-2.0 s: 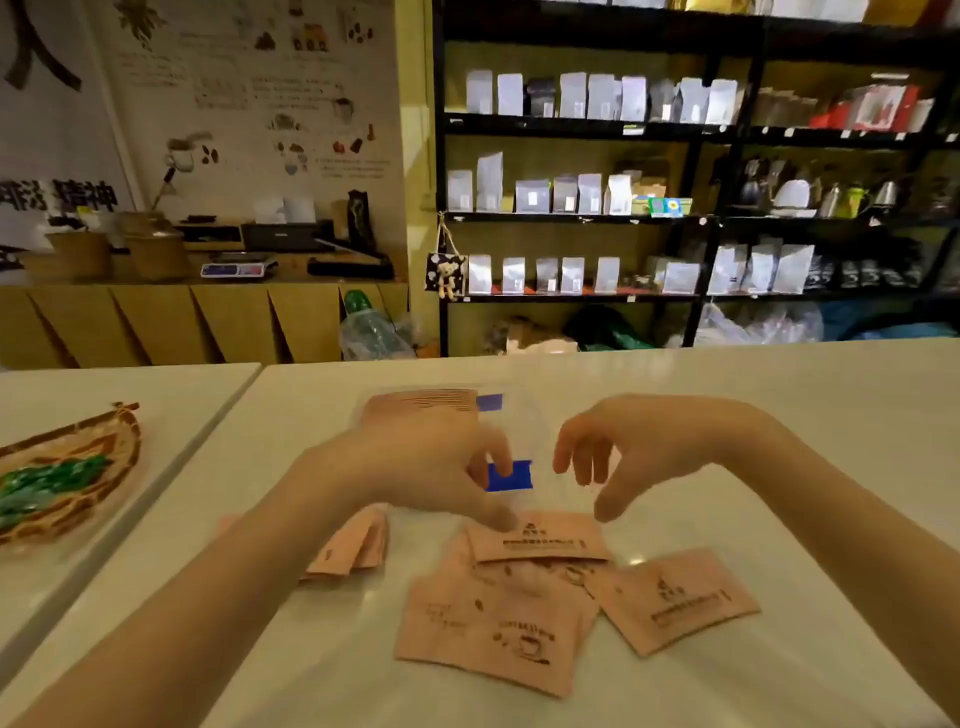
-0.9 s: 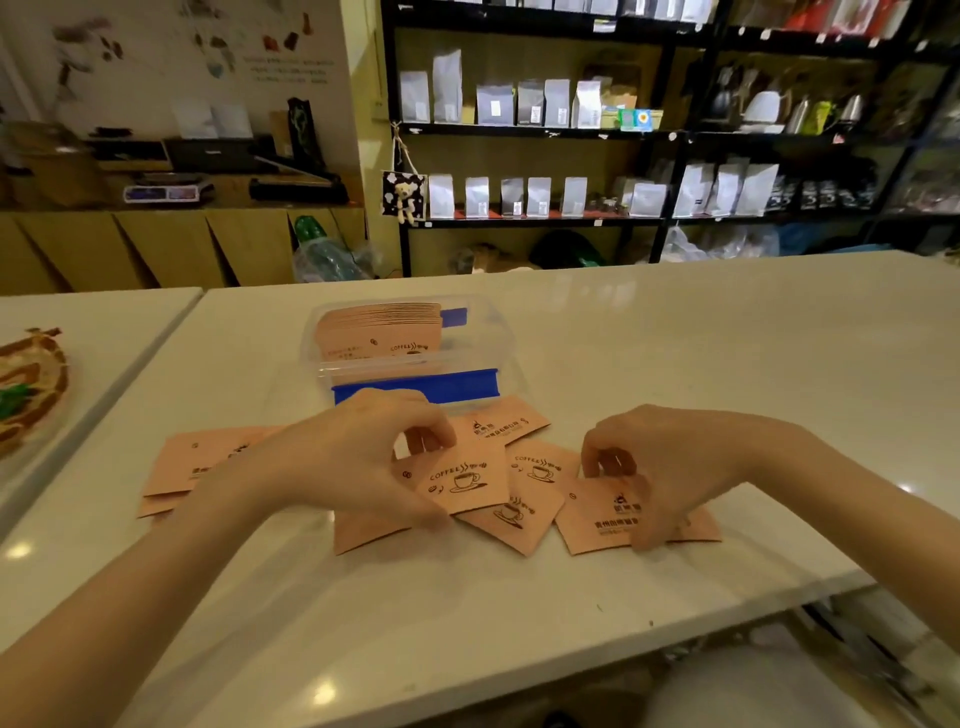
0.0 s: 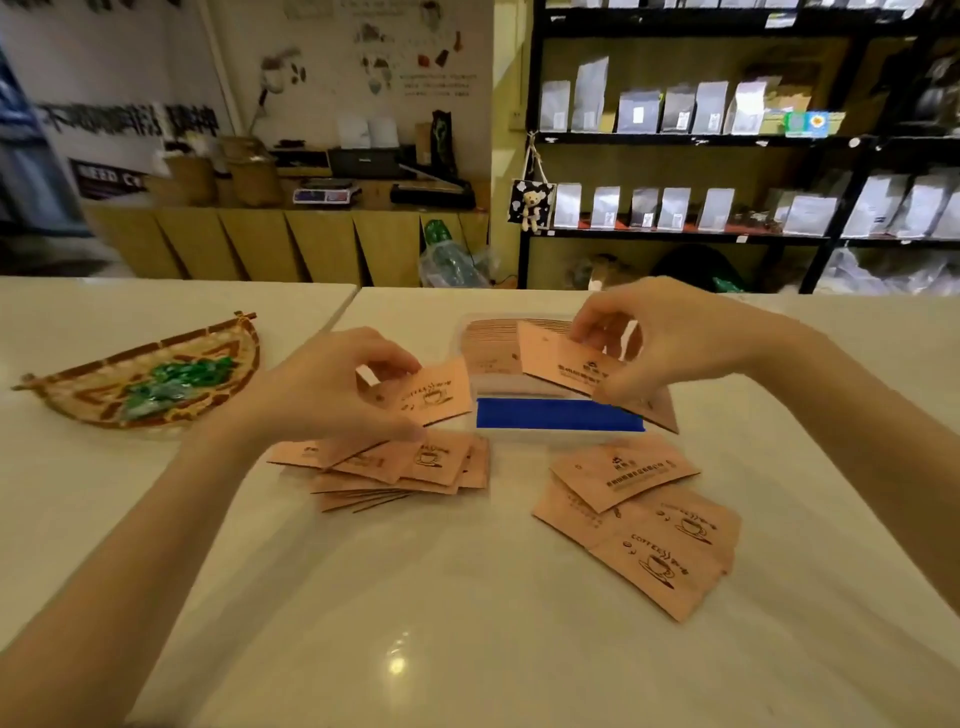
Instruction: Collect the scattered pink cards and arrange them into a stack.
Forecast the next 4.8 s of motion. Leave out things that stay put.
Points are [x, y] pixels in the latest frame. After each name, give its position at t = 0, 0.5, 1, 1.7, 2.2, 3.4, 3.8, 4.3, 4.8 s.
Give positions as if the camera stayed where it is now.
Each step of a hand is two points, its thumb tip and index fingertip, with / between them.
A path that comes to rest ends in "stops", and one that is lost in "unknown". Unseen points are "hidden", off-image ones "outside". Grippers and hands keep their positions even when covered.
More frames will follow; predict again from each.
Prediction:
pink coffee card: [399, 408] [377, 458] hidden hidden hidden hidden hidden hidden hidden
pink coffee card: [597, 375] [400, 420] [408, 445] [408, 445] [408, 445] hidden hidden hidden hidden
pink coffee card: [624, 468] [624, 468] [624, 468] [634, 469] [655, 484] [422, 392] [393, 440] [396, 442] [400, 444]
pink coffee card: [627, 546] [627, 546] [627, 546] [631, 546] [627, 559] [407, 434] hidden hidden hidden
pink coffee card: [684, 518] [684, 518] [684, 518] [684, 518] [684, 518] [684, 518] [684, 518] [684, 518] [647, 506]
left hand: [431, 427]/[434, 363] [372, 479]/[372, 382] [383, 474]/[373, 370] [648, 570]/[681, 503] [648, 601]/[696, 517] [423, 466]/[413, 373] [399, 476]/[388, 381] [572, 485]/[598, 383] [633, 538]/[662, 465]
right hand: [584, 393]/[555, 341] [389, 444]/[379, 389] [415, 454]/[392, 394] [640, 496]/[594, 455] [638, 506]/[601, 450] [421, 413]/[416, 376] [381, 458]/[382, 420] [568, 441]/[556, 402] [665, 557]/[680, 499]

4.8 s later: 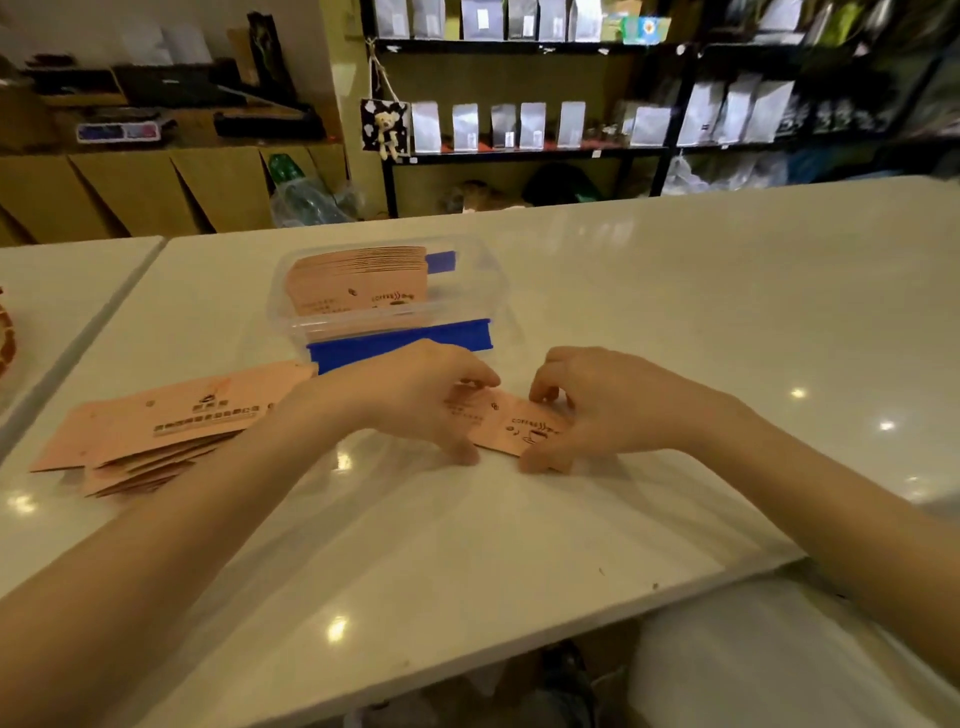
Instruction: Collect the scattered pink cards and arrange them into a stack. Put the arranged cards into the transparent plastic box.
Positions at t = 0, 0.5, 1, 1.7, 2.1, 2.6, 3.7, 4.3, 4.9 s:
pink coffee card: [507, 420] [488, 388] [308, 344] [198, 412] [204, 411] [209, 426] hidden hidden hidden
stack of pink cards: [177, 435] [177, 435] [177, 435] [177, 435] [177, 435] [237, 437] [293, 428] [419, 399] [418, 397]
left hand: [487, 454]/[512, 378] [488, 411]/[490, 342] [292, 373]/[280, 292] [170, 429]/[162, 384] [104, 393]/[87, 443] [158, 408]/[122, 453] [236, 488]/[150, 340] [389, 427]/[333, 292] [365, 416]/[341, 344]
right hand: [514, 464]/[531, 407] [505, 413]/[494, 360] [311, 368]/[300, 313] [224, 404]/[236, 365] [299, 384]/[342, 403] [237, 407]/[281, 428] [322, 467]/[323, 373] [446, 423]/[434, 330] [450, 417]/[456, 318]

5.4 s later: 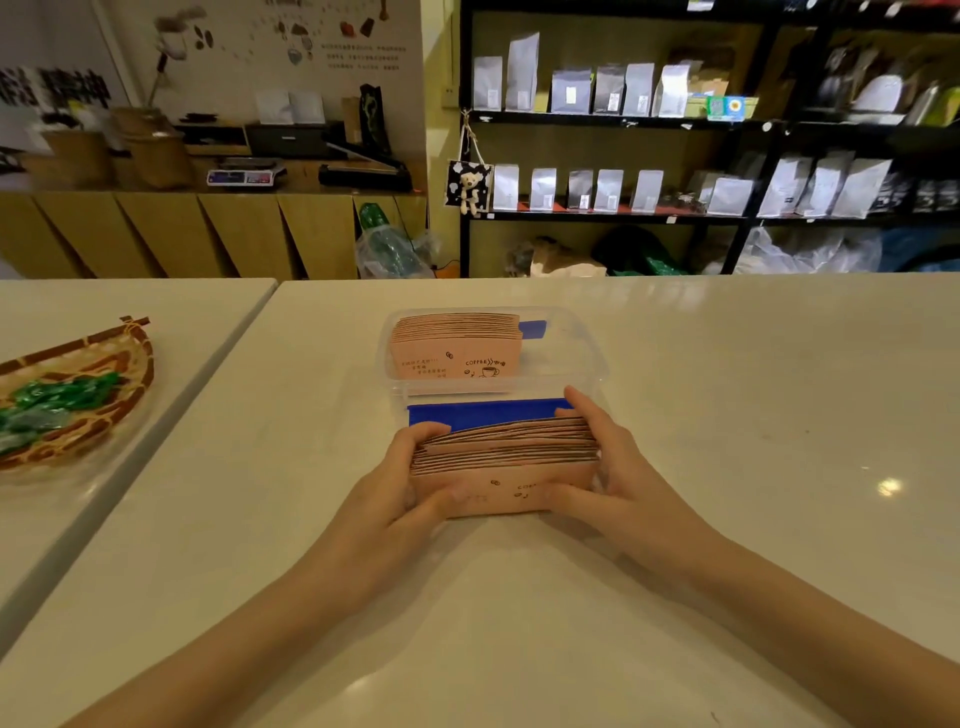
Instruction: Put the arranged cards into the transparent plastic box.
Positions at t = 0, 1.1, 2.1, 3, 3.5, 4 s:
stack of pink cards: [502, 468] [515, 477] [505, 415] [465, 338] [465, 356] [464, 358]
left hand: [474, 484]/[466, 423] [477, 499]/[465, 416] [456, 429]/[458, 357] [428, 348]/[423, 310] [432, 374]/[426, 335] [426, 372]/[423, 335]
right hand: [533, 489]/[560, 381] [560, 497]/[581, 392] [563, 425]/[569, 361] [507, 339]/[513, 308] [492, 367]/[507, 338] [488, 364]/[506, 335]

